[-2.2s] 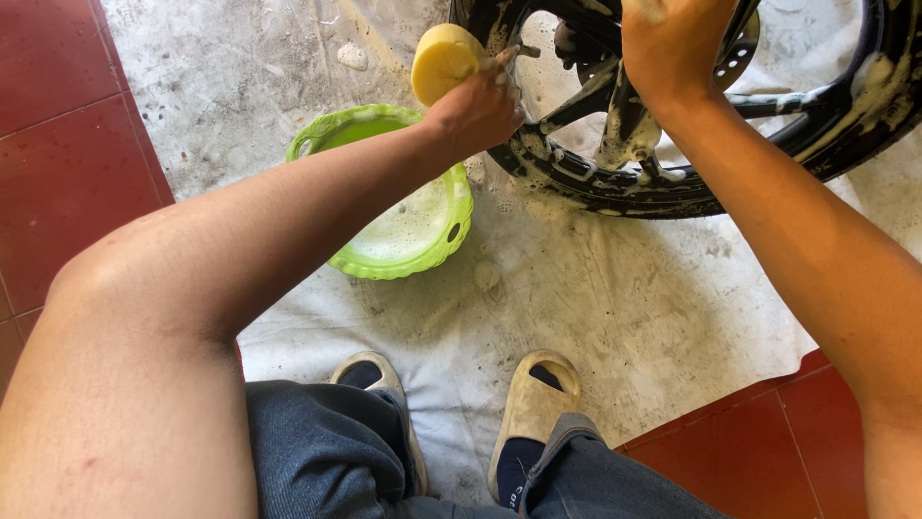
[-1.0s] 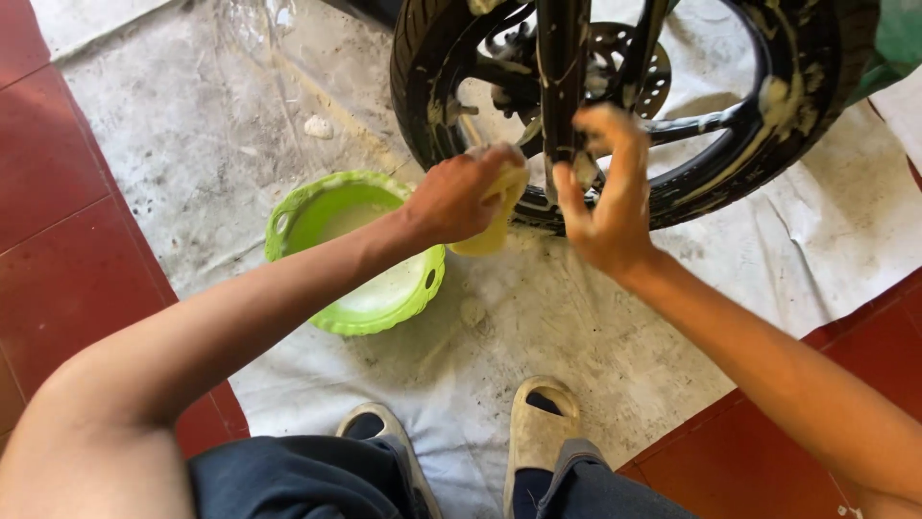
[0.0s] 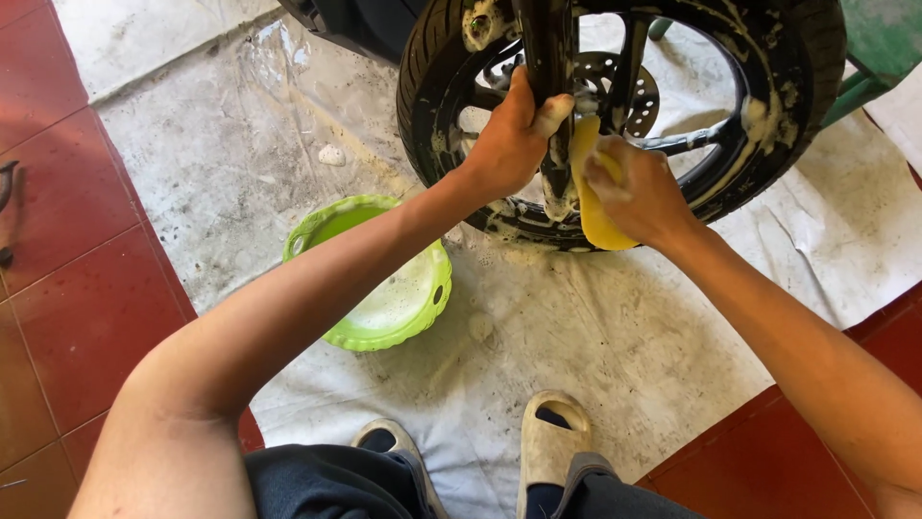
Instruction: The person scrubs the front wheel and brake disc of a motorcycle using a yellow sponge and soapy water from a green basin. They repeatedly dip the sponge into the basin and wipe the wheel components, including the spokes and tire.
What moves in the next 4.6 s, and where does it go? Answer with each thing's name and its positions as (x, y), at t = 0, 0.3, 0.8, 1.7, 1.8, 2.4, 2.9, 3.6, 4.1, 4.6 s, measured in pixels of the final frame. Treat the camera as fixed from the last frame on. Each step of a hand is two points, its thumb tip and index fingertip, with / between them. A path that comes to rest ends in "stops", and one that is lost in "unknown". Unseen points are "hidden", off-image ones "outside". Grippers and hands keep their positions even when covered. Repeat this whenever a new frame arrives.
yellow sponge: (598, 185) (608, 202) (724, 84) (580, 249) (592, 233) (660, 193) (544, 240) (628, 179) (605, 204) (576, 223)
left hand: (566, 94)/(557, 91) (567, 99)/(567, 84) (564, 101)/(561, 91) (561, 97)/(556, 88) (555, 95)/(553, 81) (552, 91)/(549, 78) (542, 100)/(531, 106) (552, 108)/(548, 95) (550, 110)/(541, 99) (551, 109)/(538, 89)
right hand: (587, 162)/(593, 171) (604, 196)/(606, 176) (720, 94)/(720, 87) (572, 246)/(577, 236) (589, 249)/(600, 237) (647, 206)/(666, 207) (547, 247)/(550, 229) (627, 184)/(641, 153) (605, 202)/(602, 193) (560, 214)/(583, 184)

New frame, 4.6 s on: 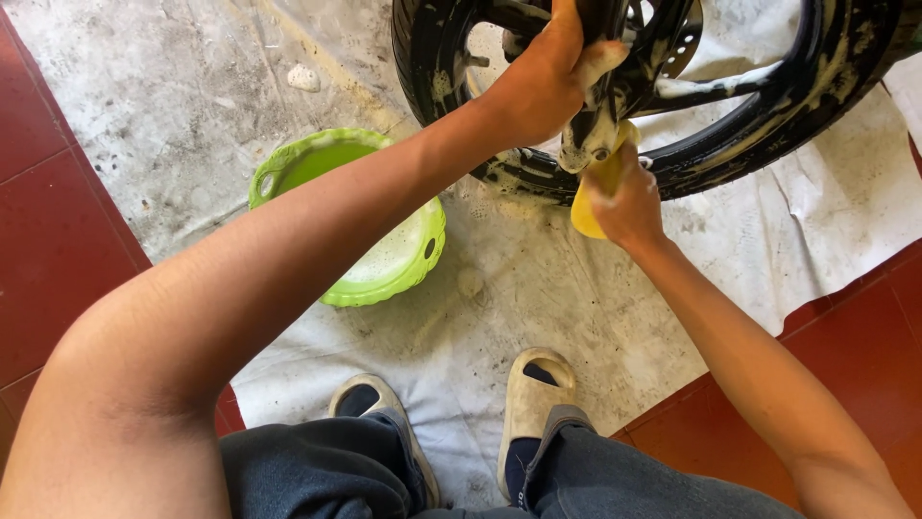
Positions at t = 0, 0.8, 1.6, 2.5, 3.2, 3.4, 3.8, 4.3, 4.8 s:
yellow sponge: (602, 182) (626, 174) (620, 176) (669, 174) (650, 182) (644, 184) (549, 176) (614, 177) (610, 172)
left hand: (616, 42)/(603, 14) (622, 48)/(610, 16) (621, 58)/outside (615, 54)/outside (628, 49)/(616, 6) (626, 45)/(612, 24) (613, 42)/(592, 39) (605, 38)/(593, 52) (613, 46)/(600, 23)
right hand: (587, 170)/(615, 137) (622, 162)/(635, 145) (627, 160)/(614, 148) (646, 176)/(646, 170) (639, 191)/(644, 189) (617, 207)/(636, 194) (538, 199)/(542, 176) (613, 195)/(613, 166) (614, 146)/(645, 109)

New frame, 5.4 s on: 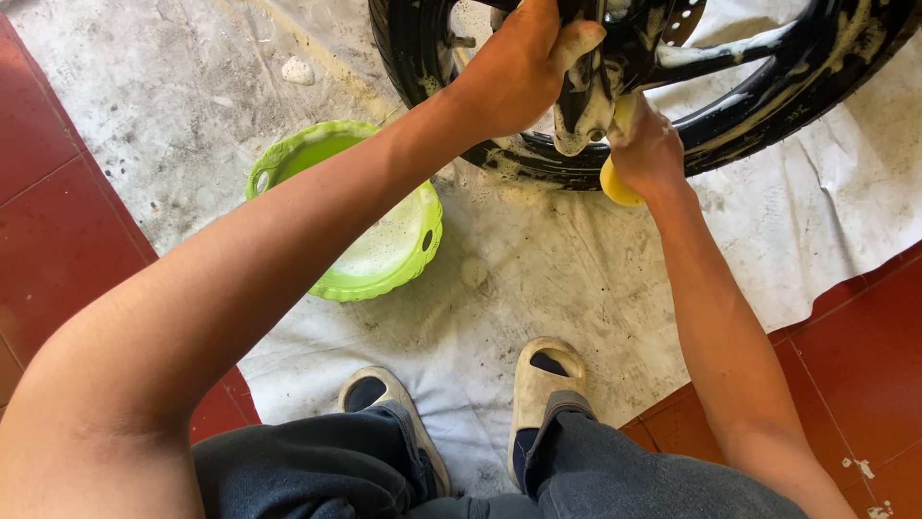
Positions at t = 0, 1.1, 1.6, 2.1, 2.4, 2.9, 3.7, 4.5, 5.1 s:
yellow sponge: (619, 164) (619, 177) (618, 178) (791, 98) (623, 168) (569, 176) (578, 205) (568, 206) (578, 207)
left hand: (592, 27)/(582, 2) (598, 33)/outside (593, 32)/outside (592, 34)/outside (594, 30)/outside (591, 31)/outside (591, 32)/outside (591, 31)/outside (592, 25)/(568, 11)
right hand: (616, 128)/(640, 87) (625, 156)/(622, 124) (624, 166)/(629, 140) (764, 118)/(816, 61) (626, 184)/(640, 153) (570, 197)/(576, 166) (580, 167)/(570, 164) (577, 136)/(555, 142) (572, 154)/(573, 139)

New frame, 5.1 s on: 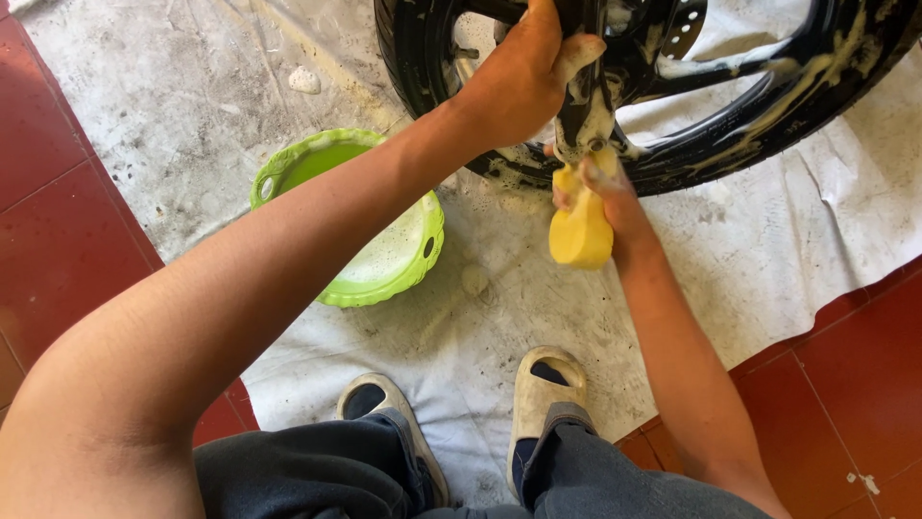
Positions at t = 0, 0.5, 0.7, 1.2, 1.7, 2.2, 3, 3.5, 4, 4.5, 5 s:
yellow sponge: (581, 219) (582, 209) (582, 209) (637, 178) (625, 190) (552, 205) (565, 212) (558, 210) (552, 210) (562, 213) (555, 205)
left hand: (594, 38)/(570, 23) (587, 40)/outside (588, 41)/outside (587, 44)/outside (588, 40)/outside (585, 35)/(562, 28) (585, 38)/(562, 30) (586, 35)/outside (590, 35)/outside (590, 37)/outside (591, 37)/outside
right hand: (575, 166)/(575, 149) (546, 149)/(556, 134) (548, 160)/(581, 128) (593, 143)/(614, 102) (610, 155)/(611, 136) (584, 128)/(550, 124) (592, 148)/(578, 142) (582, 151)/(569, 151) (572, 150)/(561, 156) (593, 168)/(575, 155) (575, 149)/(565, 147)

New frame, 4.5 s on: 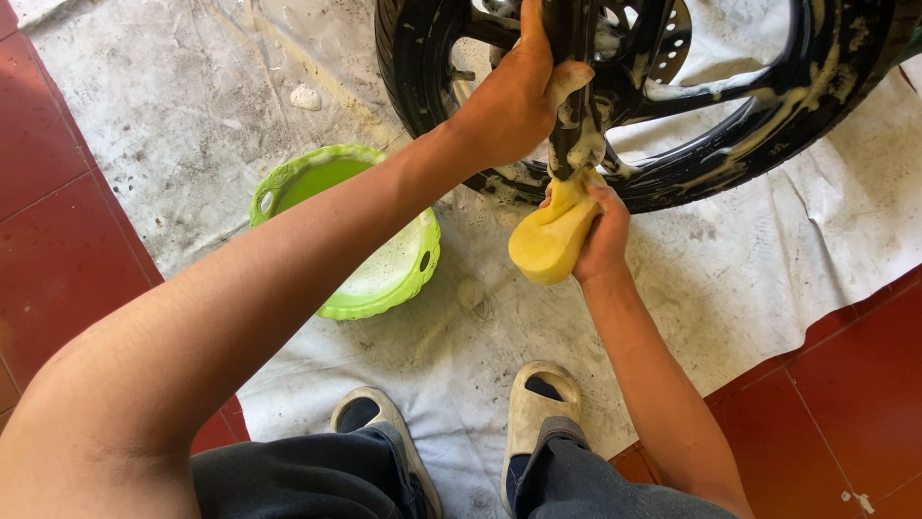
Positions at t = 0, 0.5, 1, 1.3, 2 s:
left hand: (584, 63)/outside (584, 64)/(566, 25) (578, 59)/(557, 35) (576, 59)/(561, 10) (578, 63)/(560, 34)
right hand: (587, 188)/(569, 174) (569, 168)/(559, 166) (590, 168)/(566, 147) (581, 174)/(567, 164) (559, 177)/(555, 168)

